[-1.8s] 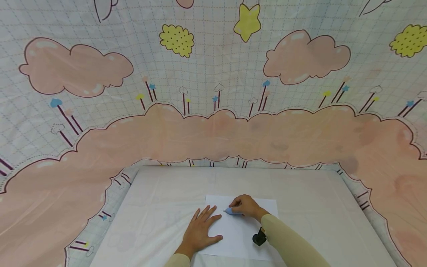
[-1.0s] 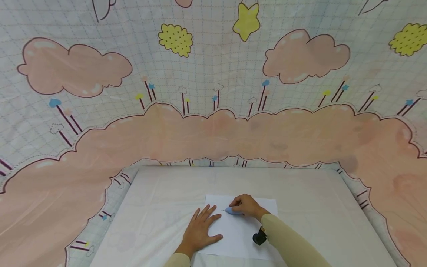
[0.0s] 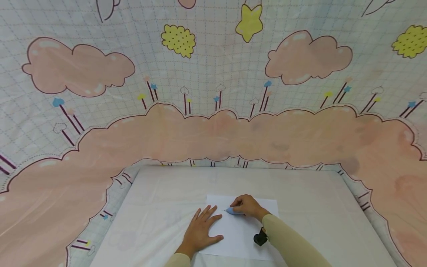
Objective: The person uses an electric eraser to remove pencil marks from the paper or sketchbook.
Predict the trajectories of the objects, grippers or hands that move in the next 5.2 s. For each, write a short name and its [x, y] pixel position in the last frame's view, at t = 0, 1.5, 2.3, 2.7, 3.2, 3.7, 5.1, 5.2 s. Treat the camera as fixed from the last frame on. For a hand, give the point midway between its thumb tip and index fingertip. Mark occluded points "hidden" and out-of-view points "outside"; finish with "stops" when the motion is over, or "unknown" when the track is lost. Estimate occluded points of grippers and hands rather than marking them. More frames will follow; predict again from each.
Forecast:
light blue electric eraser: [234, 211] [233, 211] [235, 211] [235, 211] [231, 211] [232, 211] [253, 215] [258, 215]
right hand: [227, 209] [226, 209] [229, 209] [229, 209] [226, 209] [227, 208] [247, 213] [251, 215]

